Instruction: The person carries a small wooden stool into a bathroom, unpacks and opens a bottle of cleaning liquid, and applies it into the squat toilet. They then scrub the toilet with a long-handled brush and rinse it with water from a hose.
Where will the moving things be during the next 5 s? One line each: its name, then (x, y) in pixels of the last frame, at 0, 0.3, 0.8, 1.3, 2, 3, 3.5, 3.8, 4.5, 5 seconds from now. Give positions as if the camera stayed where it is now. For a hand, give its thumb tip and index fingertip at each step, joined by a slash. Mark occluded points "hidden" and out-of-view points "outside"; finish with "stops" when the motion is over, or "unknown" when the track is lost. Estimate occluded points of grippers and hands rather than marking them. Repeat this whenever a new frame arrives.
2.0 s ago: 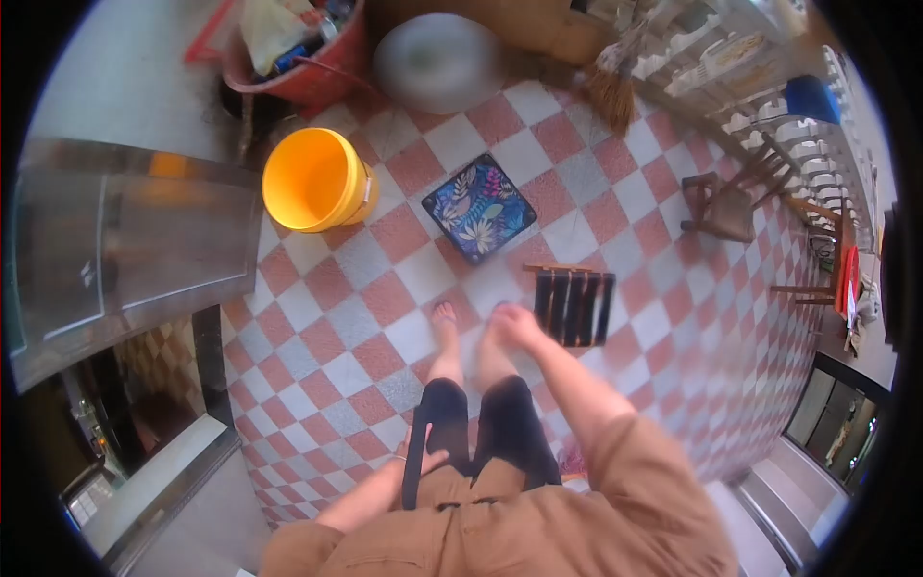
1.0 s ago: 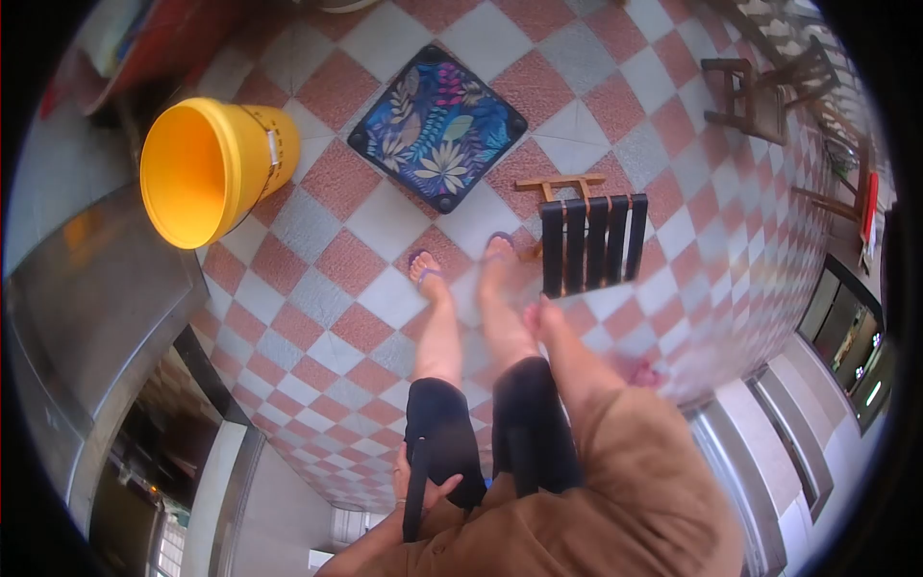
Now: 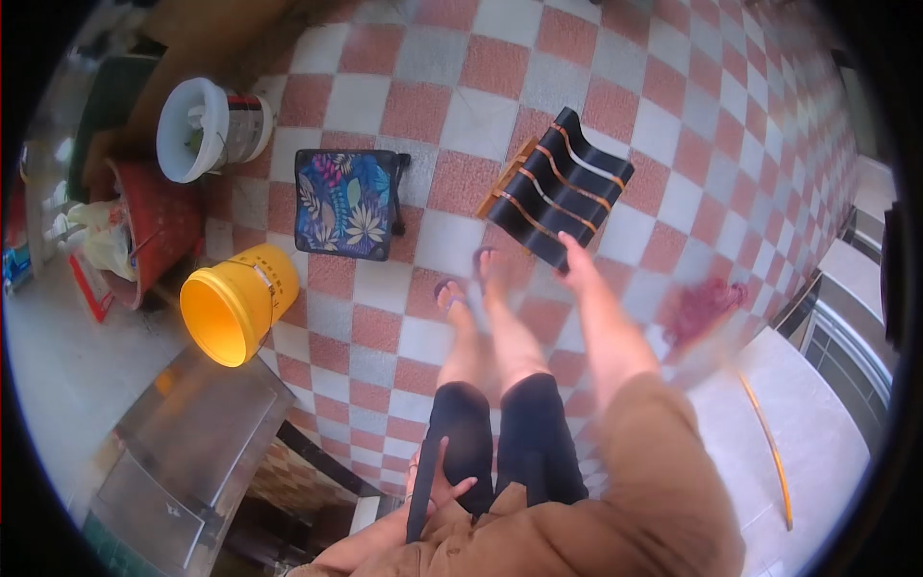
small wooden stool with black straps: (557, 189) (604, 258) (691, 376) (772, 333) (851, 252) hidden hidden hidden hidden hidden
left hand: (473, 480)/(442, 438) (472, 483)/(442, 437) (394, 406)/(372, 380) (718, 215)/(677, 184) unknown
right hand: (560, 234)/(559, 239) (616, 296)/(615, 293) (720, 436)/(712, 430) (814, 398)/(812, 391) unknown

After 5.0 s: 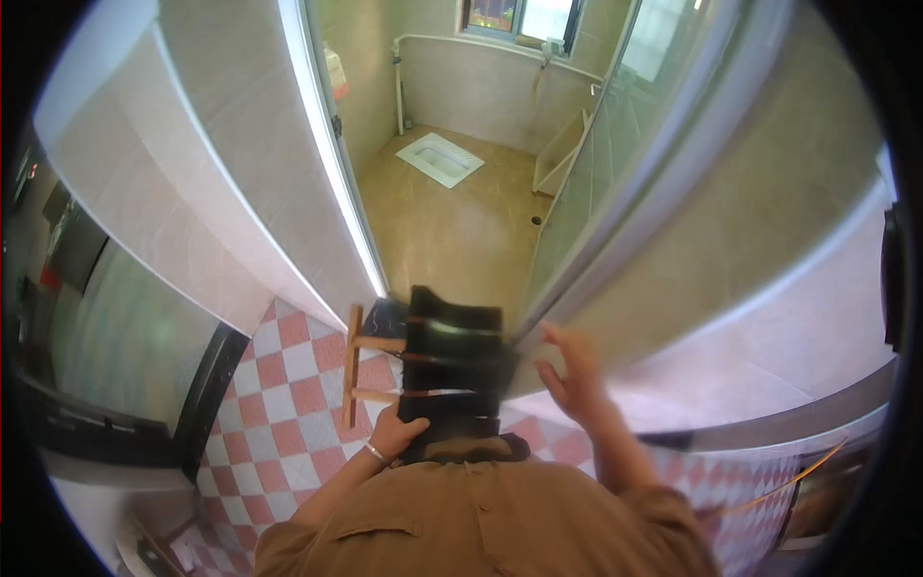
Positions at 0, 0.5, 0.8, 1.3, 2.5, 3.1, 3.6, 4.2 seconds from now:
small wooden stool with black straps: (440, 368) (460, 253) (459, 196) (465, 103) (442, 123) (450, 167) (453, 179) hidden
left hand: (428, 422)/(424, 404) (417, 299)/(423, 281) (425, 223)/(427, 213) (458, 123)/(456, 123) (434, 130)/(436, 131) (448, 157)/(449, 159) (438, 147)/(439, 148) (436, 123)/(436, 122)
right hand: (542, 364)/(549, 327) (530, 292)/(518, 290) (521, 227)/(508, 227) (514, 134)/(527, 130) (458, 125)/(456, 126) (461, 170)/(461, 171) (462, 174)/(462, 178) (467, 177)/(464, 180)

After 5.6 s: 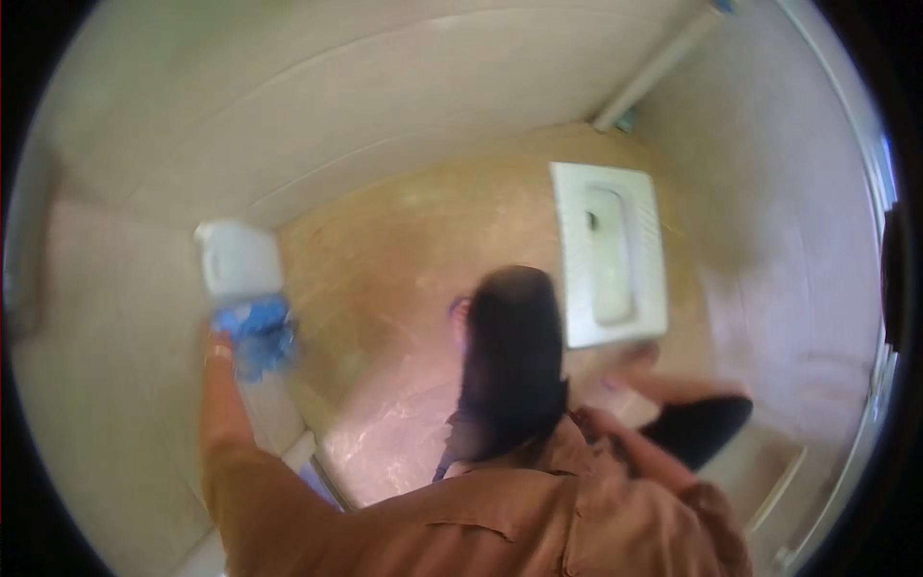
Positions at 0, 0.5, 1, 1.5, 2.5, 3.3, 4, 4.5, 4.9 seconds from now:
blue cleaner bottle: (254, 314) (323, 293) (677, 230) (626, 266) (665, 284) (607, 290) (630, 304) (646, 291) (636, 273)
blue plastic bag: (263, 343) (322, 333) (772, 321) (724, 338) (728, 340) (727, 351) (677, 386) (678, 367) (671, 376)
white bottle cap: hidden (292, 277) (729, 252) (748, 257) hidden (721, 294) (757, 300) (769, 275) (776, 242)
left hand: (230, 326)/(212, 313) (305, 284)/(293, 271) (748, 283)/(744, 249) (798, 263)/(783, 250) (747, 343)/(781, 312) (780, 276)/(784, 239) (678, 301)/(673, 295) (644, 382)/(652, 358) (649, 375)/(671, 345)
right hand: (576, 431)/(575, 416) (581, 396)/(580, 385) (687, 343)/(724, 305) (658, 371)/(677, 313) (675, 370)/(678, 322) (644, 384)/(656, 328) (660, 402)/(666, 346) (652, 371)/(661, 329) (651, 382)/(663, 347)

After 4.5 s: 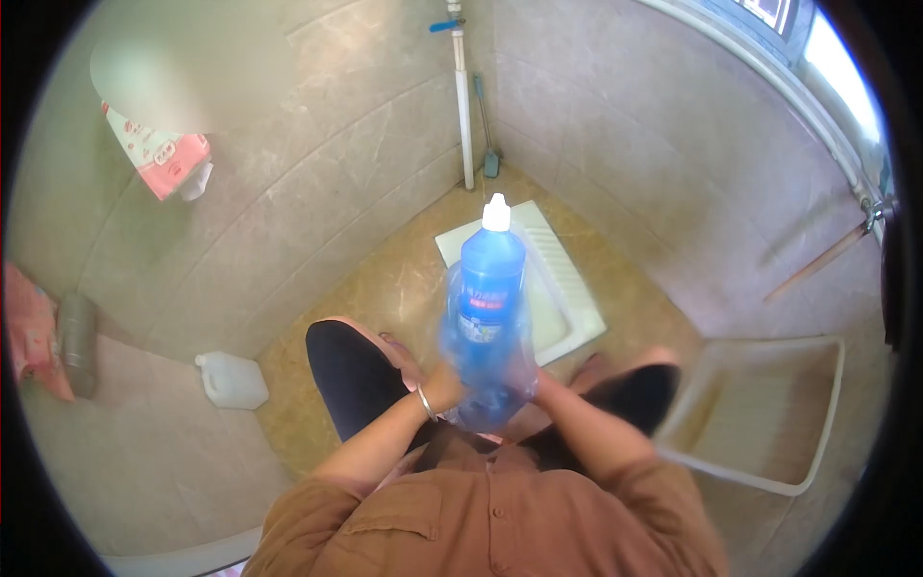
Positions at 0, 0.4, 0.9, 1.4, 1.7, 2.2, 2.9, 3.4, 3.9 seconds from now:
blue cleaner bottle: (487, 303) (454, 293) (489, 330) (556, 262) (529, 336) (499, 370) (485, 378) (480, 390) (476, 388)
blue plastic bag: (485, 353) (474, 364) (489, 375) (359, 262) (279, 329) (272, 462) (249, 421) stops
white bottle cap: (496, 213) (435, 190) (540, 264) (673, 202) (538, 297) (498, 346) (476, 358) (469, 360) (461, 361)
left hand: (485, 383)/(485, 358) (468, 373)/(472, 337) (484, 399)/(473, 328) (322, 262)/(324, 253) (266, 357)/(257, 352) (238, 450)/(231, 452) (294, 329)/(290, 313) (450, 381)/(470, 369) (466, 373)/(451, 361)
right hand: (475, 368)/(475, 328) (488, 380)/(488, 343) (475, 370)/(500, 300) (559, 286)/(584, 235) (510, 352)/(538, 312) (483, 391)/(508, 350) (475, 404)/(490, 359) (474, 414)/(483, 372) (471, 411)/(481, 368)

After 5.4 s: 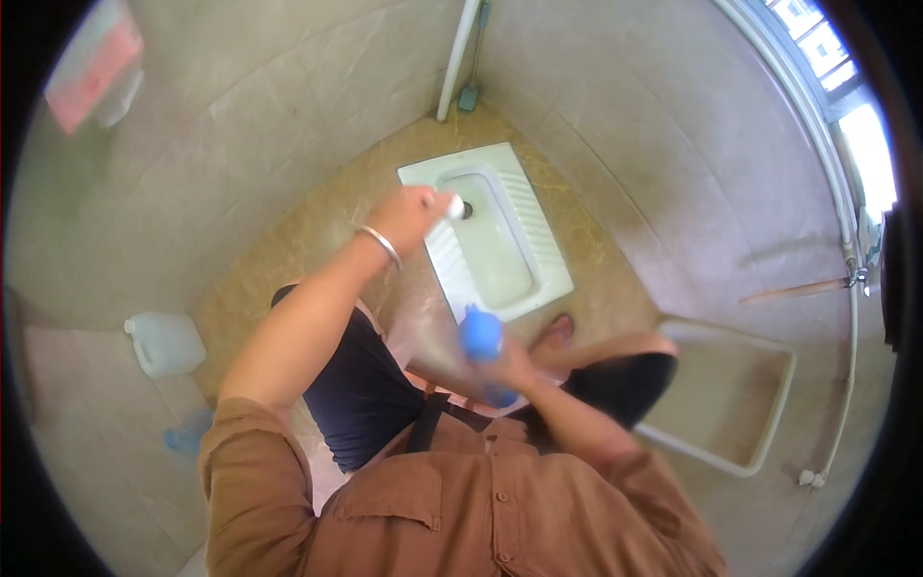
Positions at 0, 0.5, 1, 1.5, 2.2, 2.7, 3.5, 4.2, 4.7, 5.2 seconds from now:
blue cleaner bottle: (486, 351) (494, 293) (502, 350) (519, 309) (553, 313) (517, 340) (505, 312) (500, 311) (494, 315) (489, 311)
white bottle cap: (454, 206) (369, 141) (383, 146) (441, 145) (450, 147) (438, 147) (489, 255) (496, 279) (483, 290) (484, 288)
left hand: (450, 199)/(434, 219) (357, 131)/(370, 162) (372, 137)/(378, 167) (434, 137)/(435, 162) (443, 140)/(440, 164) (433, 143)/(433, 163) (486, 261)/(477, 250) (483, 290)/(497, 275) (471, 293)/(477, 274) (478, 297)/(484, 280)
right hand: (472, 360)/(489, 325) (465, 277)/(493, 263) (482, 338)/(497, 323) (508, 295)/(525, 280) (553, 284)/(555, 290) (504, 316)/(507, 309) (492, 323)/(519, 289) (492, 330)/(515, 295) (487, 337)/(510, 301) (482, 335)/(505, 298)

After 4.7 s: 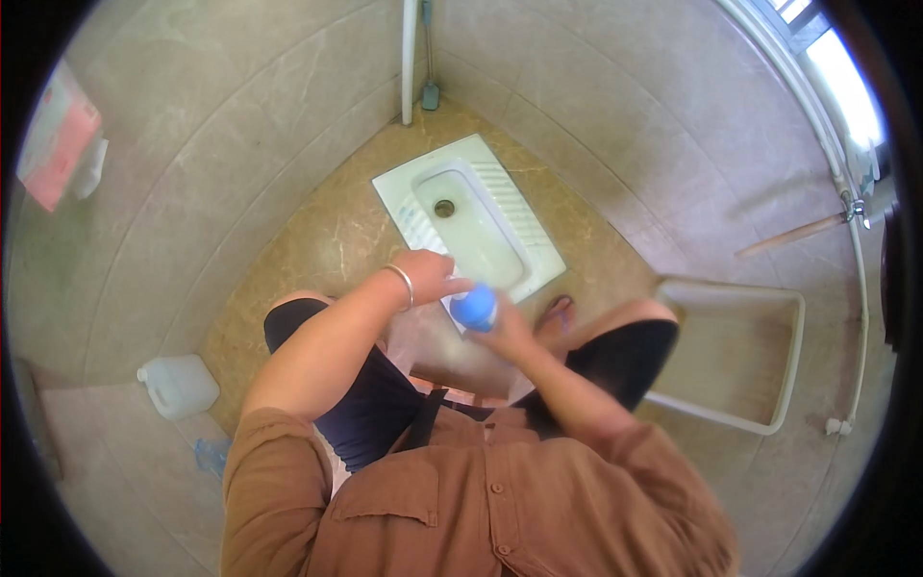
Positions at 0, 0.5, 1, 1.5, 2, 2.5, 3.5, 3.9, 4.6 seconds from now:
blue cleaner bottle: (476, 309) (471, 306) (478, 301) (470, 300) (310, 236) (237, 359) (242, 373) stops
white bottle cap: (457, 287) (458, 285) (475, 285) (469, 280) (272, 252) hidden hidden hidden (244, 373)
short tan rubber hose: (790, 235) (790, 235) (790, 235) (790, 235) (790, 235) (790, 235) (790, 235) (790, 235) (777, 194)
left hand: (445, 292)/(449, 272) (453, 295)/(457, 277) (474, 301)/(473, 274) (469, 287)/(458, 273) (278, 255)/(270, 239) (204, 355)/(198, 359) (199, 279)/(193, 269) (339, 222)/(328, 199) (362, 221)/(361, 206)
right hand: (471, 332)/(489, 293) (467, 331)/(484, 290) (472, 326)/(489, 287) (464, 327)/(481, 284) (480, 329)/(489, 300) (487, 337)/(489, 315) (839, 237)/(863, 222) (793, 229)/(817, 240) (753, 179)/(747, 176)

